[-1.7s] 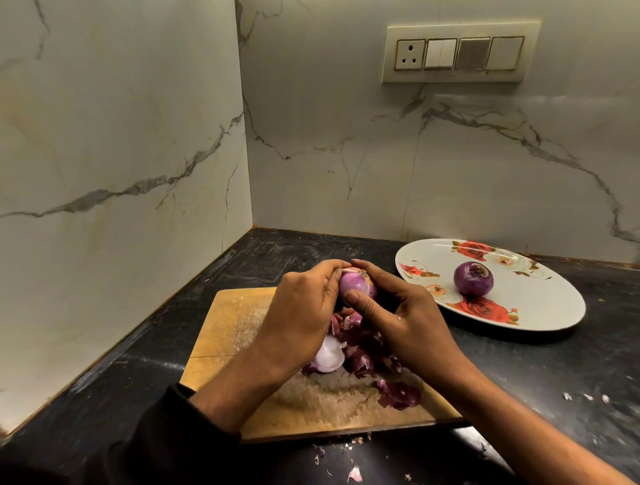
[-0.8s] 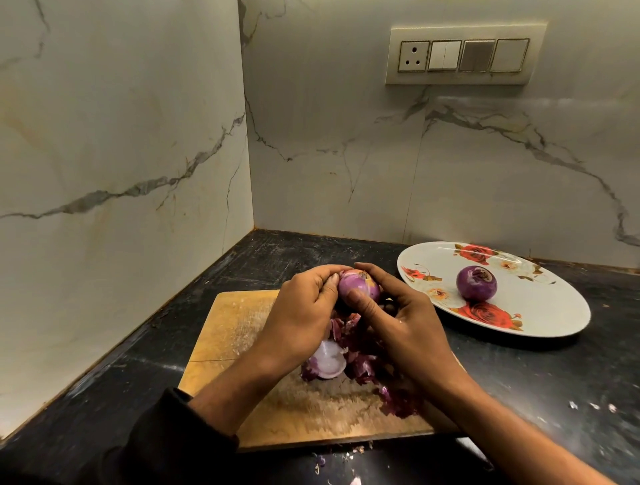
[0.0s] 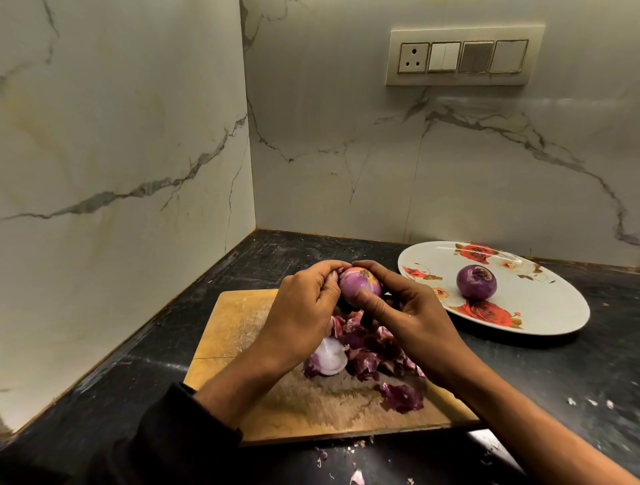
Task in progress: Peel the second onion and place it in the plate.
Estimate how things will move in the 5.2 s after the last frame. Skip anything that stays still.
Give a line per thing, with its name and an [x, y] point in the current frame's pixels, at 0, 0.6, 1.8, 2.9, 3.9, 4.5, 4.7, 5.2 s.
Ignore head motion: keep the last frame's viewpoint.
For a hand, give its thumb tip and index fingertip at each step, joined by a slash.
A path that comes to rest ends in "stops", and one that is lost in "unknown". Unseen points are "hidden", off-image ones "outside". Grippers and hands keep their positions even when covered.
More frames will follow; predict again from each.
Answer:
small purple onion: [359, 285] [365, 279] [369, 272] [367, 289] stops
left hand: [336, 271]/[350, 261] [345, 273]/[359, 261] [327, 271]/[343, 261] [352, 280]/[361, 257] [342, 277]/[356, 260] [345, 271]/[357, 260] stops
right hand: [358, 297]/[352, 262] [365, 285]/[360, 257] [375, 287]/[368, 251] [364, 297]/[361, 266] [358, 301]/[354, 271] [363, 297]/[359, 267] stops

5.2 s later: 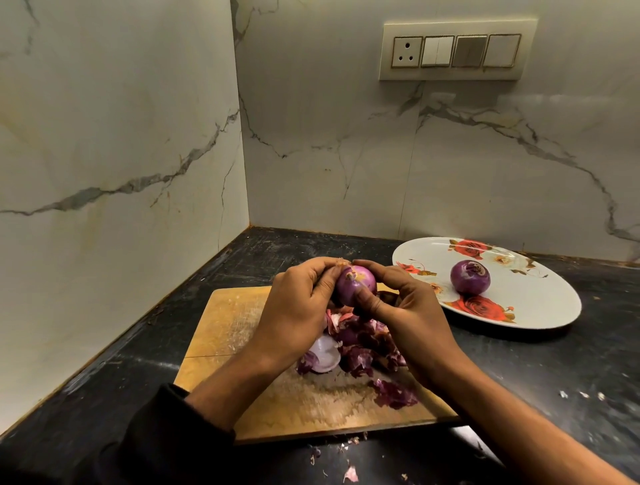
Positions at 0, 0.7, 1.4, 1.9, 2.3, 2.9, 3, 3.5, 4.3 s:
small purple onion: [356, 284] [356, 282] [355, 279] [363, 280] [381, 272] [377, 272] [372, 275] [363, 283] [362, 288]
left hand: [337, 268]/[346, 254] [333, 266]/[342, 258] [328, 267]/[336, 258] [335, 272]/[341, 261] [359, 276]/[357, 284] [357, 278]/[352, 278] [347, 266]/[346, 260] [344, 271]/[353, 257] [344, 275]/[352, 261]
right hand: [355, 295]/[352, 262] [363, 291]/[355, 260] [360, 295]/[354, 261] [374, 277]/[354, 265] [389, 264]/[377, 256] [379, 277]/[379, 254] [376, 279]/[373, 254] [365, 289]/[361, 264] [360, 295]/[359, 268]

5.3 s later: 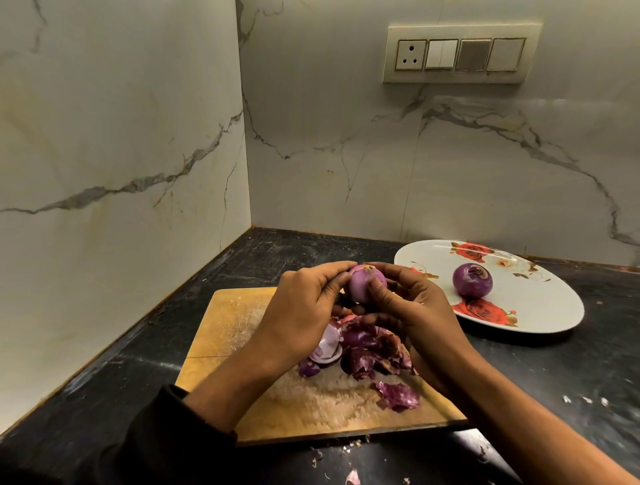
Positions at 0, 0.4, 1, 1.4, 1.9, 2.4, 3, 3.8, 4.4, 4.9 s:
small purple onion: [366, 283] [361, 285] [353, 285] [358, 284] [360, 279] [364, 281] [368, 283] [356, 291] [362, 282] [369, 280]
left hand: [345, 275]/[355, 256] [341, 274]/[350, 255] [333, 272]/[343, 258] [335, 274]/[348, 259] [339, 280]/[349, 260] [337, 278]/[349, 264] [352, 273]/[357, 251] [337, 273]/[344, 256] [329, 271]/[340, 263] [358, 286]/[357, 265]
right hand: [373, 285]/[364, 268] [361, 293]/[359, 264] [353, 301]/[357, 261] [358, 299]/[361, 261] [367, 291]/[363, 257] [364, 291]/[360, 258] [373, 283]/[363, 263] [350, 315]/[354, 265] [374, 287]/[360, 265] [383, 272]/[366, 267]

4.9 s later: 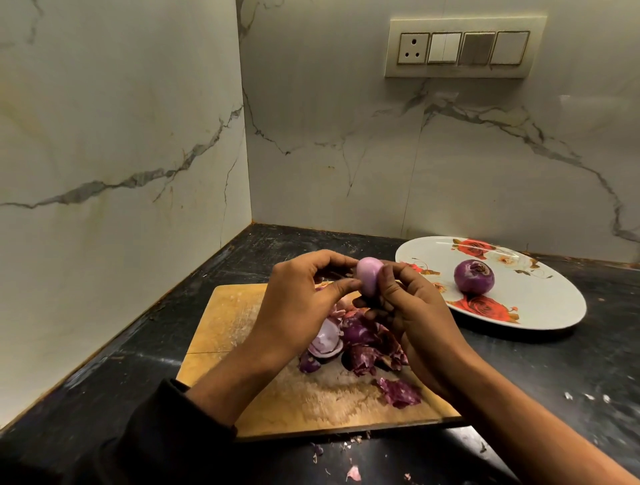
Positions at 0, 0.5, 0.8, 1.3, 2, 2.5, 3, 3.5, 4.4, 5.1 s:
left hand: [359, 282]/[358, 261] [344, 270]/[349, 271] [338, 268]/[348, 263] [351, 278]/[347, 266] [346, 274]/[351, 282] [342, 263]/[339, 267] [349, 275]/[350, 263] [353, 277]/[355, 266] [348, 269]/[350, 253] [332, 245]/[334, 265]
right hand: [385, 268]/[367, 263] [380, 270]/[359, 265] [386, 270]/[369, 257] [373, 273]/[366, 256] [379, 273]/[370, 255] [380, 274]/[376, 253] [382, 270]/[367, 257] [387, 272]/[368, 261] [382, 271]/[374, 255] [362, 283]/[368, 254]

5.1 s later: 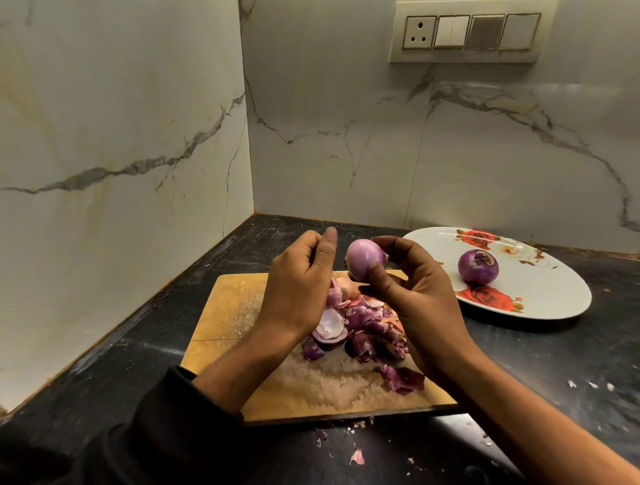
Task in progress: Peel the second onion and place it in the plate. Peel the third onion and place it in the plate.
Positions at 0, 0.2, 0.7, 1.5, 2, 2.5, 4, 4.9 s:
small purple onion: [365, 260] [363, 263] [360, 263] [365, 259] [367, 258] [377, 263] [454, 272] [453, 276]
left hand: [336, 232]/[338, 253] [360, 250]/[364, 245] [353, 246]/[366, 242] [353, 255]/[355, 233] [356, 258]/[356, 237] [366, 268]/[366, 242] [448, 264]/[441, 249] [292, 307]/[292, 280]
right hand: [366, 271]/[372, 241] [367, 271]/[369, 243] [388, 257]/[382, 250] [358, 279]/[373, 235] [361, 282]/[371, 243] [382, 276]/[387, 241] [452, 269]/[454, 249] [298, 318]/[298, 301]

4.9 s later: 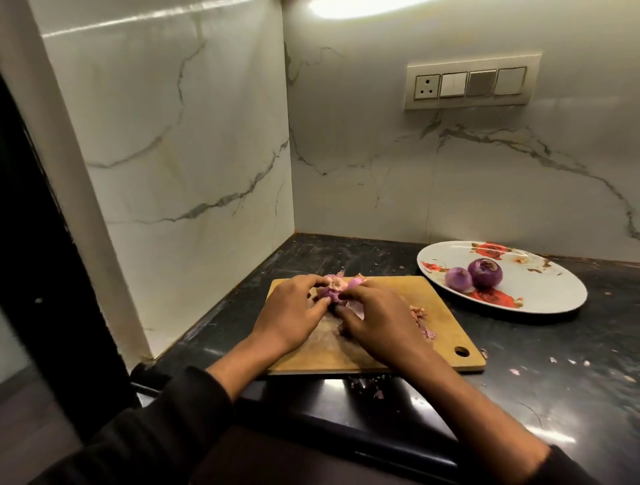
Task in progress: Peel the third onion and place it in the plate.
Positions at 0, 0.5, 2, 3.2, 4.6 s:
reddish-brown onion: hidden hidden [373, 269] [369, 263] [358, 267]
left hand: [330, 297]/[330, 279] [342, 281]/[339, 267] [358, 259]/[358, 247] [364, 233]/[372, 255] [347, 234]/[362, 255]
right hand: [335, 304]/[335, 293] [353, 277]/[354, 269] [365, 274]/[365, 253] [373, 256]/[371, 274] [372, 286]/[383, 278]

